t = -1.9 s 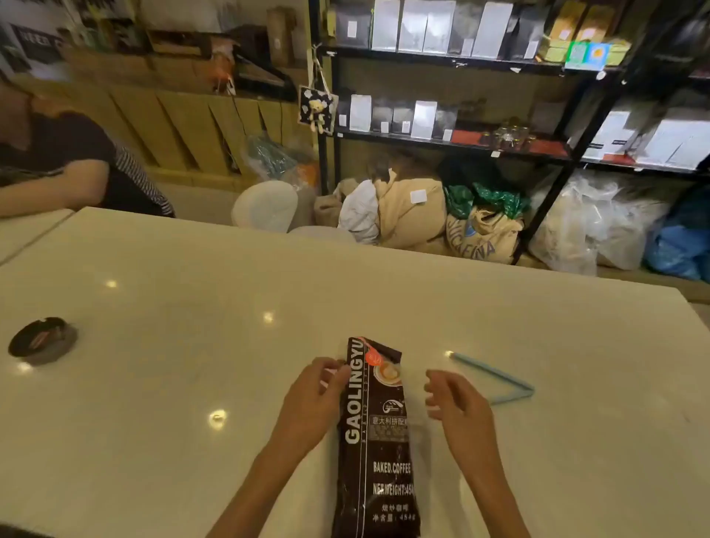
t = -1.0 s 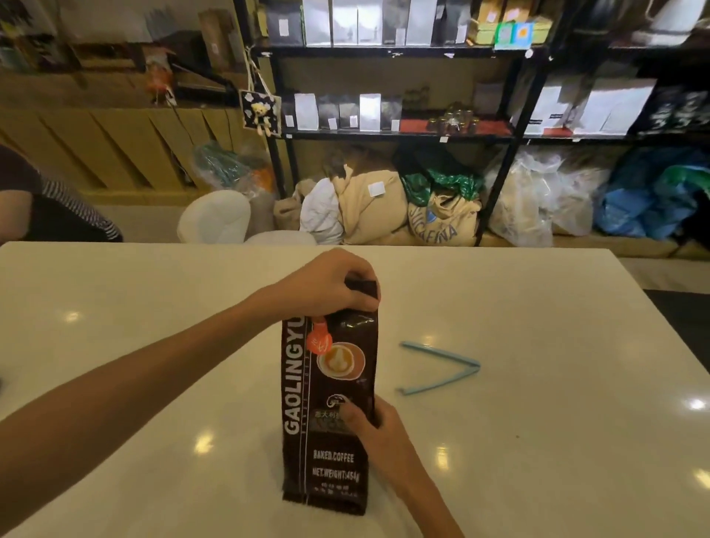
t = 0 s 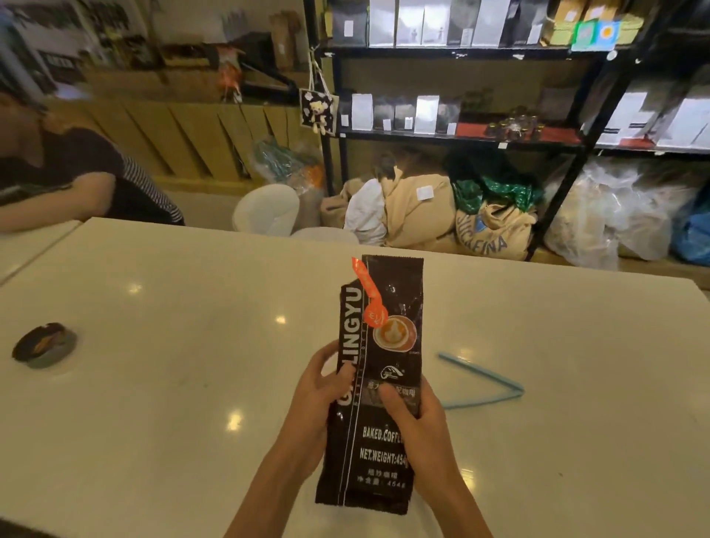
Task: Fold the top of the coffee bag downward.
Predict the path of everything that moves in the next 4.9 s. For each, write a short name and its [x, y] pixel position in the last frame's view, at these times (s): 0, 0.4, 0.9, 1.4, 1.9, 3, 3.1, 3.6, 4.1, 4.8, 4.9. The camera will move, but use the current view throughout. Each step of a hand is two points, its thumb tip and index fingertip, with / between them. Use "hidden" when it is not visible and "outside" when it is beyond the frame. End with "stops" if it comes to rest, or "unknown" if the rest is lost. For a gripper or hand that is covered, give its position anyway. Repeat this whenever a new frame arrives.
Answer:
dark brown coffee bag: [375, 388] [391, 376] [368, 347] [373, 375] [377, 384] [372, 374] [380, 383] [385, 405] [384, 402] [378, 433] [376, 430]
left hand: [358, 365]/[353, 344] [394, 374]/[373, 336] [353, 383]/[354, 341] [368, 390]/[366, 362] [378, 397]/[366, 378] [363, 383]/[362, 383] [353, 386]/[360, 385] [353, 342]/[363, 351] [379, 386]/[372, 342] [356, 384]/[359, 373] [356, 386]/[356, 378]
right hand: [373, 386]/[381, 368] [414, 332]/[401, 325] [384, 284]/[384, 254] [371, 335]/[373, 336] [379, 351]/[377, 357] [415, 289]/[435, 273] [396, 329]/[413, 310] [427, 325]/[407, 352] [401, 382]/[408, 351] [404, 382]/[403, 373] [408, 380]/[407, 375]

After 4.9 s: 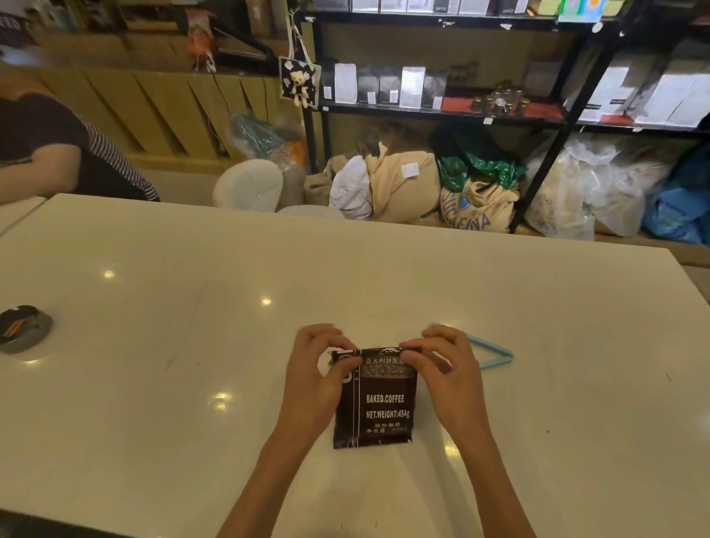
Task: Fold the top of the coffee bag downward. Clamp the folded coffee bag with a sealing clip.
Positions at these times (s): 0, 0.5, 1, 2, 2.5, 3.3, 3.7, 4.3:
dark brown coffee bag: [376, 398] [386, 388] [364, 391] [369, 395] [370, 398] [391, 401] stops
light blue sealing clip: [488, 351] [488, 351] [488, 351] [440, 343] [426, 355] [382, 355] [388, 348] [387, 355]
left hand: [354, 357]/[355, 348] [360, 335]/[370, 342] [344, 349]/[344, 345] [343, 366]/[334, 353] [344, 366]/[335, 351] [374, 369]/[365, 352] [365, 353]/[350, 325] [357, 347]/[356, 344]
right hand: [405, 349]/[406, 344] [423, 339]/[399, 359] [478, 380]/[475, 356] [470, 353]/[470, 343] [452, 364]/[453, 347] [405, 352]/[414, 327] [408, 349]/[426, 331] [409, 352]/[425, 335]

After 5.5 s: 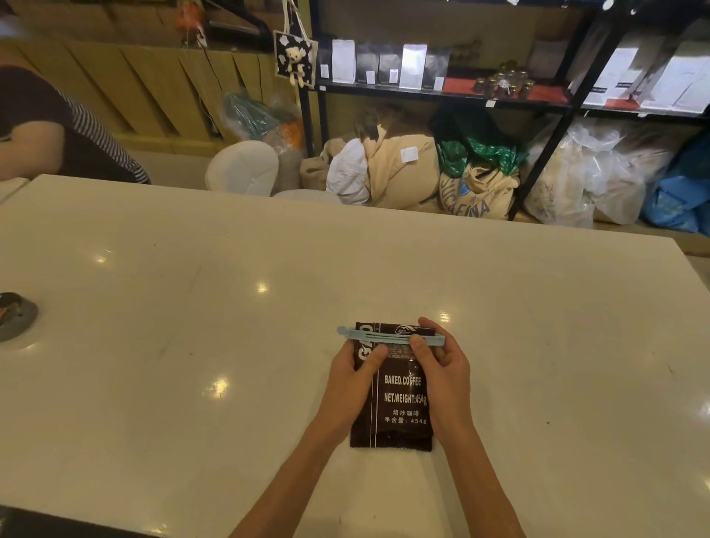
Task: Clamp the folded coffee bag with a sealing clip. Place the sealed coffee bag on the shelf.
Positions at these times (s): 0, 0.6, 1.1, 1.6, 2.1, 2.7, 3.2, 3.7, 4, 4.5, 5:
dark brown coffee bag: [394, 387] [376, 360] [320, 389] [415, 493] outside outside outside outside outside [688, 81] [537, 43]
light blue sealing clip: [390, 337] [371, 305] [332, 325] [452, 440] outside outside outside outside outside [671, 60] [524, 21]
left hand: [382, 343]/[381, 337] [349, 324]/[353, 328] [295, 292]/[312, 308] [454, 408]/[452, 414] outside outside outside outside outside [686, 73]/[672, 77] [534, 30]/[525, 38]
right hand: [415, 335]/[418, 321] [417, 325]/[382, 335] [368, 312]/[368, 339] [496, 444]/[479, 440] outside outside outside outside outside [700, 71]/[676, 80] [544, 42]/[535, 40]

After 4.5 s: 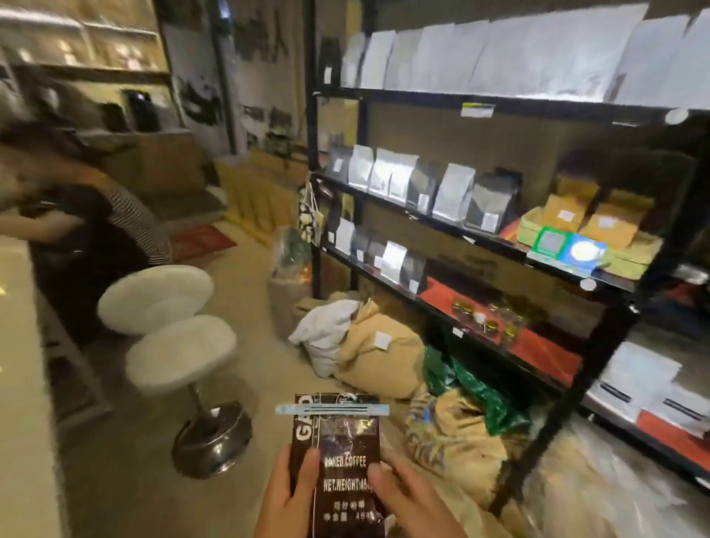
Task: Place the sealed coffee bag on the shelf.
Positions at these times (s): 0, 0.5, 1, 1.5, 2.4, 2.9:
dark brown coffee bag: [338, 466] [358, 293] [438, 272] [432, 279] [436, 291] [435, 291]
light blue sealing clip: [334, 409] [358, 265] [444, 259] [435, 272] [441, 282] [441, 284]
left hand: [320, 449]/[321, 439] [351, 279]/[351, 282] [430, 275]/[431, 266] [426, 277]/[426, 271] [425, 283]/[427, 284] [420, 263]/[426, 253]
right hand: [361, 462]/[358, 450] [367, 296]/[370, 289] [438, 274]/[446, 273] [434, 288]/[442, 282] [440, 295]/[448, 294] [437, 296]/[446, 291]

